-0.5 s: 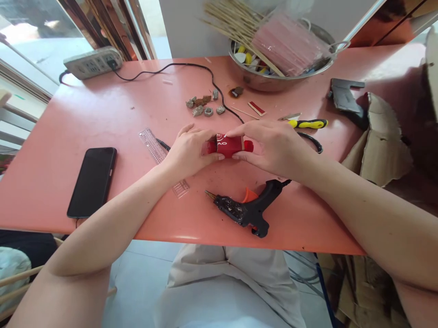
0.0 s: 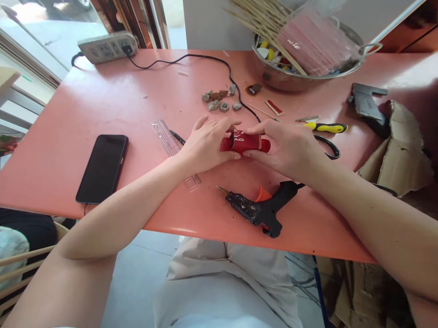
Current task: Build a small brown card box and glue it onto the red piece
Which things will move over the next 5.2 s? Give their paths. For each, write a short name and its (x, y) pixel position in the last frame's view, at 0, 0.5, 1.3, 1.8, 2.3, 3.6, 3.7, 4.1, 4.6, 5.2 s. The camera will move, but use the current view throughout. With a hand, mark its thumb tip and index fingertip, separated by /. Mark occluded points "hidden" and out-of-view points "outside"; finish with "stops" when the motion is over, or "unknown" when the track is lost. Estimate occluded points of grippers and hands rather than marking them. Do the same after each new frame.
red and brown card box with red bottle caps: (246, 142) (248, 142) (260, 136) (264, 140) (251, 136) (255, 148) (253, 147) (258, 137) (262, 130) (265, 131)
left hand: (231, 154)/(238, 132) (231, 152)/(239, 136) (273, 128)/(257, 131) (270, 138)/(248, 121) (251, 128)/(246, 123) (273, 143)/(258, 133) (273, 141)/(256, 132) (272, 129)/(258, 126) (269, 145)/(253, 122) (270, 142)/(254, 124)
right hand: (242, 149)/(237, 137) (242, 152)/(242, 140) (249, 147)/(248, 130) (252, 149)/(250, 141) (245, 149)/(250, 128) (248, 150)/(245, 143) (246, 150)/(246, 143) (244, 149)/(255, 134) (241, 148)/(256, 129) (248, 146)/(263, 130)

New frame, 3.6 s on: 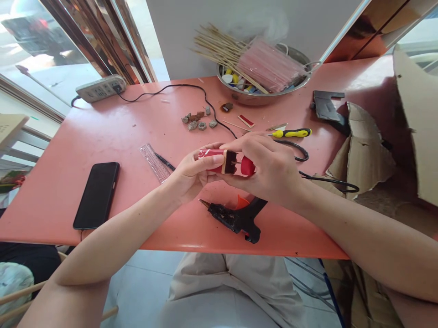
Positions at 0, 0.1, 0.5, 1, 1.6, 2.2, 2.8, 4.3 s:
red and brown card box with red bottle caps: (223, 162) (223, 162) (224, 153) (227, 147) (227, 148) (230, 149) (228, 148) (223, 154)
left hand: (231, 158)/(228, 148) (231, 157)/(226, 148) (220, 150)/(227, 143) (227, 161)/(220, 140) (228, 158)/(219, 143) (243, 162)/(219, 134) (239, 164)/(222, 144) (228, 153)/(214, 146)
right hand: (218, 164)/(214, 160) (218, 164)/(217, 159) (216, 164)/(223, 150) (213, 164)/(225, 145) (214, 163)/(229, 146) (219, 161)/(231, 148) (214, 164)/(230, 148) (211, 165)/(210, 147)

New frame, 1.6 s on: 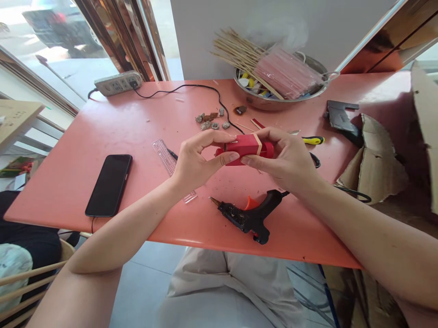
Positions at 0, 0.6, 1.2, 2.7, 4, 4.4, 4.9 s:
red and brown card box with red bottle caps: (244, 149) (247, 150) (246, 148) (238, 154) (239, 159) (234, 158) (230, 161)
left hand: (245, 158)/(235, 143) (262, 163)/(236, 135) (259, 164)/(239, 144) (244, 154)/(228, 146) (250, 159)/(227, 152) (237, 155)/(223, 151) (226, 161)/(223, 156)
right hand: (230, 162)/(244, 147) (238, 160)/(246, 149) (231, 163)/(246, 149) (225, 164)/(225, 147) (221, 168)/(222, 149) (231, 165)/(220, 153) (230, 168)/(219, 157)

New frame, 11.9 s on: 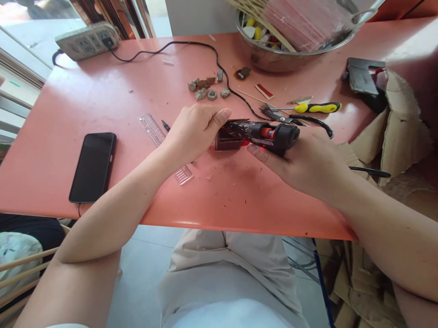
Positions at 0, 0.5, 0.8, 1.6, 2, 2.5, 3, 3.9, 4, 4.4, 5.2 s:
black hot glue gun: (267, 136) (267, 139) (270, 143) (276, 151) (281, 150) (291, 148) (299, 147) (304, 154) (299, 163) (274, 176) (281, 186)
left hand: (242, 106)/(217, 132) (238, 106)/(213, 132) (238, 108)/(210, 135) (242, 108)/(219, 133) (243, 108)/(220, 133) (241, 109)/(219, 135) (238, 109)/(220, 133) (237, 111)/(223, 133) (235, 110)/(221, 132) (229, 112)/(217, 134) (225, 136)/(230, 125)
right hand: (245, 146)/(247, 148) (246, 149)/(251, 156) (249, 153)/(255, 158) (252, 158)/(278, 169) (258, 159)/(275, 172) (267, 158)/(271, 168) (275, 155)/(281, 168) (285, 157)/(300, 174) (285, 165)/(300, 180) (275, 178)/(270, 181) (277, 220)/(271, 173)

